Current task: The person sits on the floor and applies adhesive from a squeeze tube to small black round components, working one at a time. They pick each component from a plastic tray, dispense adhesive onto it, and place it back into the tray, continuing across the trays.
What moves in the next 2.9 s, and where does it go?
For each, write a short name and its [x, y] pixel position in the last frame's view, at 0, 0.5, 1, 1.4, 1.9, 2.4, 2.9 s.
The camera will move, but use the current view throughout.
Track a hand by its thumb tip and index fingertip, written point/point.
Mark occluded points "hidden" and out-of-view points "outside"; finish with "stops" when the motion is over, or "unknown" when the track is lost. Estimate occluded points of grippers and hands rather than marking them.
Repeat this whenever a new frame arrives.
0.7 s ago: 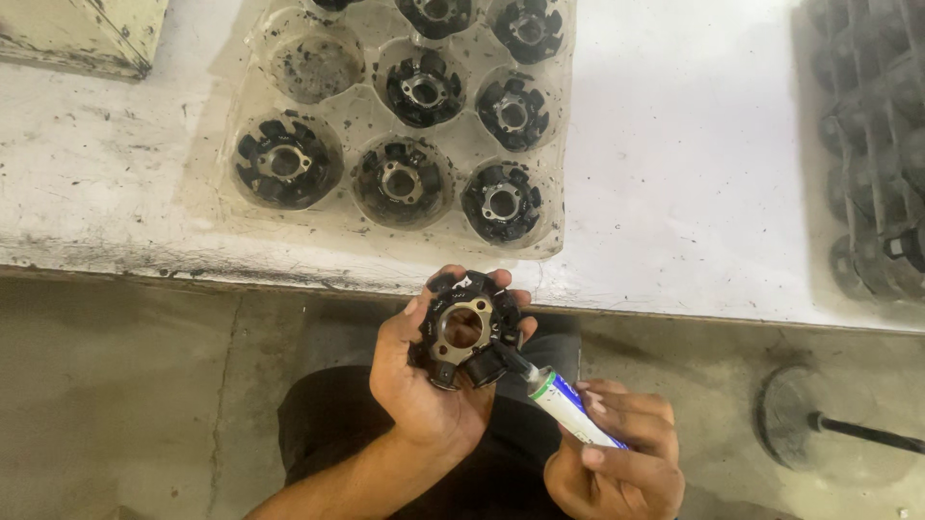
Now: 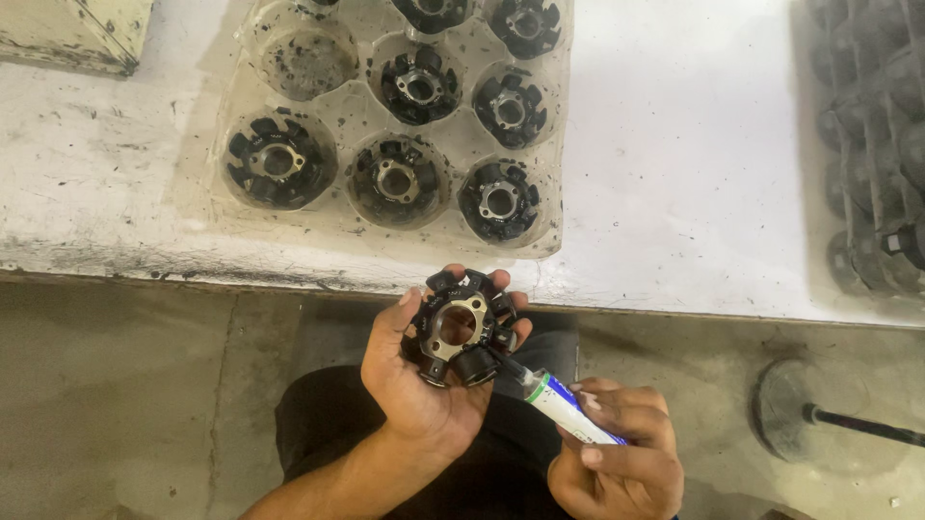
black round stator with metal center ring: [460, 326] [308, 100] [326, 48] [297, 53] stops
black round stator with metal center ring: [395, 181] [395, 181] [395, 181] [395, 181] [454, 350] [421, 323] [430, 380]
white adhesive squeeze tube: [564, 409] [621, 385] [582, 390] [554, 380] [600, 366] [570, 365] [557, 432]
left hand: [405, 293]/[460, 270] [250, 57]/[288, 58] [335, 66]/[338, 52] [405, 222]/[386, 188] [420, 365]/[433, 352] [385, 321]/[409, 275] [425, 400]/[444, 337]
right hand: [563, 410]/[599, 437] [621, 395]/[652, 421] [580, 396]/[611, 411] [560, 391]/[591, 401] [609, 383]/[630, 387] [581, 384]/[601, 379] [557, 440]/[596, 456]

